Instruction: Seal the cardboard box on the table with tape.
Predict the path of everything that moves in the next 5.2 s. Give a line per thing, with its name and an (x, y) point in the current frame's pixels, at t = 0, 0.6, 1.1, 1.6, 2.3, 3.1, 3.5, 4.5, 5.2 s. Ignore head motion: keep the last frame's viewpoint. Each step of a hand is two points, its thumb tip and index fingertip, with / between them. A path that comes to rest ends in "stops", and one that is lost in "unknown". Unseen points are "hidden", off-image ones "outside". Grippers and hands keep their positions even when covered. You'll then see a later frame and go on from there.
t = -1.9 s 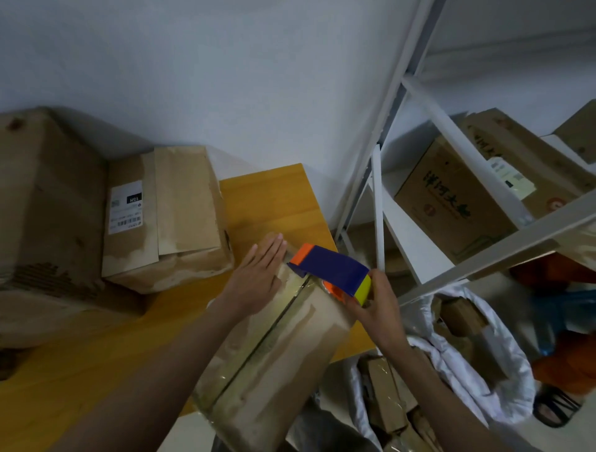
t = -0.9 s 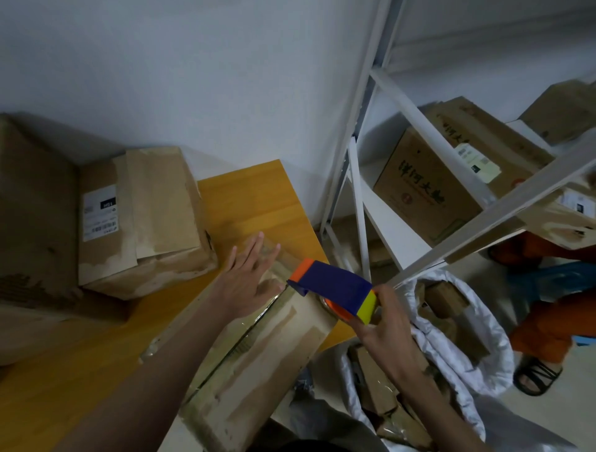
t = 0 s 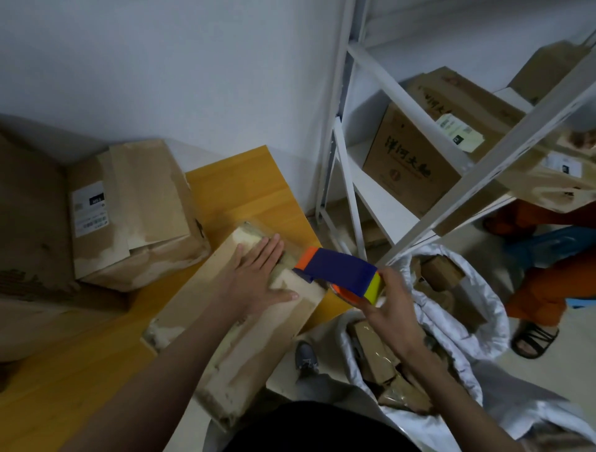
cardboard box with taped center seam: (235, 320) (239, 320) (236, 310) (237, 304) (237, 298) (238, 297) (236, 296) (237, 297) (242, 298)
blue and orange tape dispenser: (340, 275) (352, 282) (352, 274) (382, 282) (374, 287) (384, 270) (389, 258) (377, 250) (361, 250)
left hand: (298, 293)/(278, 242) (314, 298)/(292, 243) (317, 303)/(304, 250) (318, 299)/(316, 250) (318, 290)/(319, 256) (330, 268)/(322, 232) (329, 270)/(337, 258) (328, 272)/(330, 268) (306, 250)/(306, 241)
right hand: (343, 295)/(364, 275) (355, 299)/(375, 281) (357, 291)/(364, 252) (389, 298)/(396, 267) (372, 295)/(371, 267) (385, 274)/(390, 249) (398, 268)/(404, 240) (386, 258)/(396, 231) (372, 255)/(382, 233)

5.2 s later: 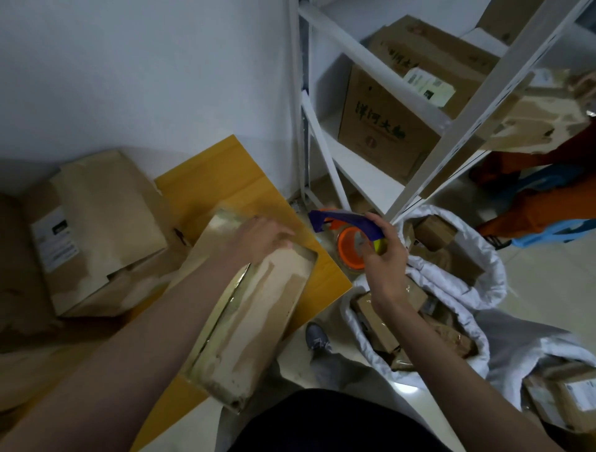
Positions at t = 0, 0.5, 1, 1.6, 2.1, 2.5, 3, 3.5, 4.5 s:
cardboard box with taped center seam: (237, 303) (229, 307) (229, 302) (236, 310) (238, 312) (236, 310) (246, 313) (272, 318) (272, 303)
blue and orange tape dispenser: (349, 234) (310, 232) (302, 232) (306, 229) (309, 229) (339, 216) (328, 211) (293, 207) (294, 216)
left hand: (293, 242)/(293, 232) (260, 235)/(250, 214) (235, 220)/(224, 207) (229, 218)/(232, 210) (252, 228)/(259, 220) (299, 250)/(291, 244) (308, 242)/(249, 220) (357, 288)/(314, 238) (291, 327)/(235, 296)
right hand: (361, 238)/(368, 213) (327, 244)/(332, 217) (318, 243)/(323, 217) (318, 240)/(324, 216) (321, 237)/(327, 214) (354, 227)/(360, 206) (345, 217)/(348, 197) (316, 211)/(308, 196) (311, 215)/(308, 203)

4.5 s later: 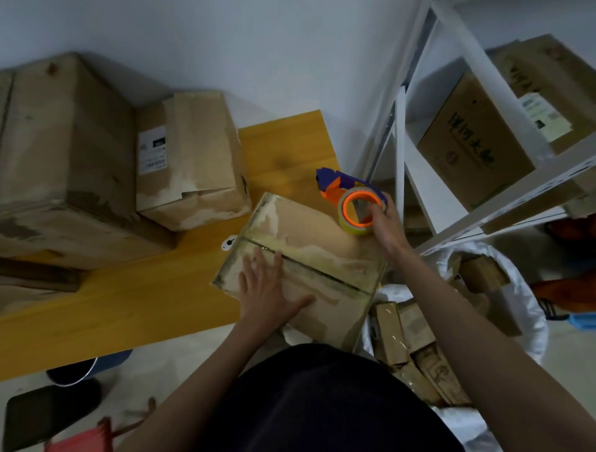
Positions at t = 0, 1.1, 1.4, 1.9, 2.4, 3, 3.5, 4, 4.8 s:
blue and orange tape dispenser: (352, 199) (381, 222) (371, 221) (363, 200) (345, 197) (327, 197) (324, 201) (322, 186) (331, 197)
left hand: (315, 294)/(276, 249) (289, 250)/(255, 208) (287, 254)/(260, 206) (291, 216)/(285, 182) (285, 217)/(278, 189) (300, 166)/(300, 168) (293, 162)/(290, 168) (282, 153)/(284, 155) (245, 178)/(246, 179)
right hand: (369, 202)/(369, 191) (396, 237)/(405, 218) (387, 230)/(394, 212) (356, 227)/(374, 210) (355, 195)/(355, 202) (327, 228)/(345, 205) (322, 230)/(340, 208) (328, 204)/(338, 194) (326, 217)/(348, 199)

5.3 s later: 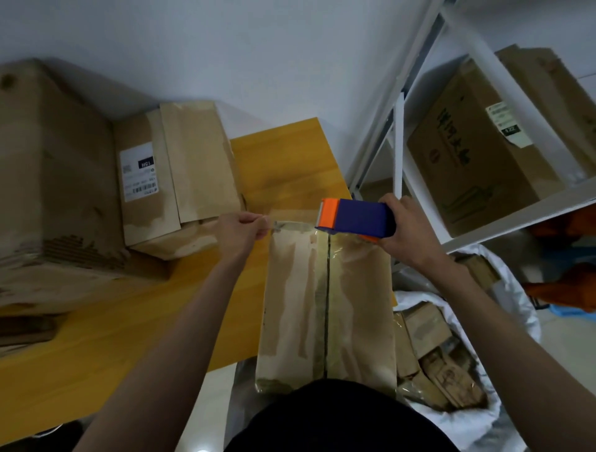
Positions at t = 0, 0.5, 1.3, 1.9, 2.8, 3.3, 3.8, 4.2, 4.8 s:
cardboard box with taped center seam: (327, 303) (327, 303) (326, 306) (324, 305) (303, 307) stops
blue and orange tape dispenser: (356, 218) (354, 218) (352, 219) (361, 216) (399, 235) (396, 237) (414, 239) (430, 242) (431, 245)
left hand: (268, 216)/(268, 220) (272, 217)/(270, 222) (283, 231)/(271, 207) (310, 249)/(291, 219) (313, 250)/(311, 218) (338, 253)/(335, 221) (348, 257)/(341, 224) (377, 267)/(358, 226) (395, 280)/(372, 230)
right hand: (361, 237)/(377, 209) (365, 234)/(373, 206) (365, 236)/(371, 201) (371, 228)/(383, 210) (406, 248)/(427, 233) (408, 252)/(423, 233) (422, 255)/(439, 237) (443, 258)/(457, 240) (448, 263)/(459, 243)

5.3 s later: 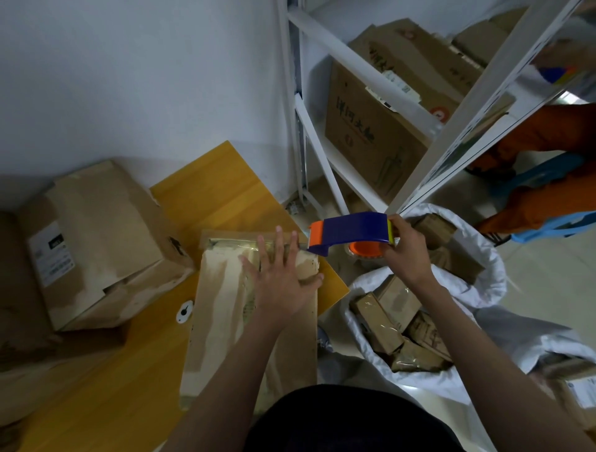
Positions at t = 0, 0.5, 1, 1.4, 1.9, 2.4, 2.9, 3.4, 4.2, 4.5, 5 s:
blue and orange tape dispenser: (352, 233) (356, 237) (361, 235) (384, 231) (369, 235) (349, 241) (368, 237) (362, 228) (337, 228) (324, 226) (319, 229)
left hand: (322, 271)/(291, 231) (321, 273)/(293, 234) (322, 273)/(294, 233) (323, 271)/(294, 228) (323, 269)/(293, 227) (323, 268)/(292, 227) (324, 270)/(316, 237) (321, 253)/(324, 242) (298, 250)/(306, 224) (281, 248)/(284, 235) (242, 238)/(234, 231)
right hand: (371, 241)/(378, 222) (379, 246)/(384, 229) (381, 242)/(389, 226) (408, 241)/(414, 222) (372, 242)/(364, 218) (350, 258)/(340, 237) (370, 245)/(369, 217) (363, 238)/(378, 212) (330, 240)/(342, 213) (312, 250)/(308, 231) (303, 255)/(301, 237)

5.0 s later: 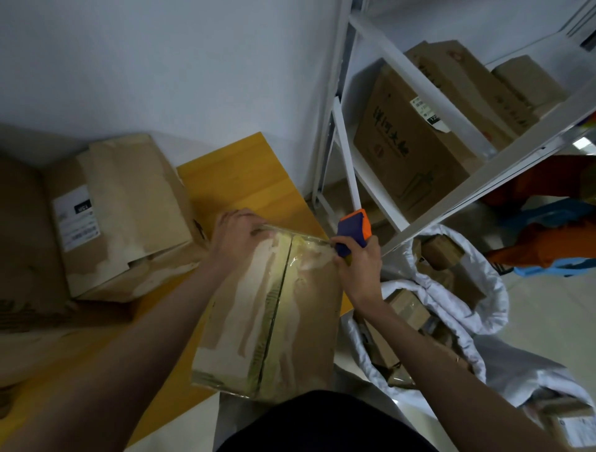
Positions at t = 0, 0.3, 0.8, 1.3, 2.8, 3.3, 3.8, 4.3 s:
cardboard box with taped center seam: (272, 312) (272, 312) (272, 311) (272, 312) (277, 314) (272, 307) (274, 296) (274, 297)
blue and orange tape dispenser: (354, 233) (352, 234) (352, 234) (351, 234) (379, 234) (375, 232) (350, 236) (322, 228)
left hand: (275, 231)/(266, 223) (258, 223)/(256, 226) (245, 228)/(242, 225) (271, 236)/(268, 232) (331, 242)/(334, 234) (327, 221)/(319, 224) (315, 205)/(307, 209) (276, 283)/(269, 252)
right hand: (334, 256)/(334, 238) (334, 257)/(334, 238) (334, 257)/(334, 237) (334, 257)/(334, 237) (360, 253)/(365, 233) (357, 252)/(361, 232) (334, 257)/(337, 238) (314, 265)/(307, 244)

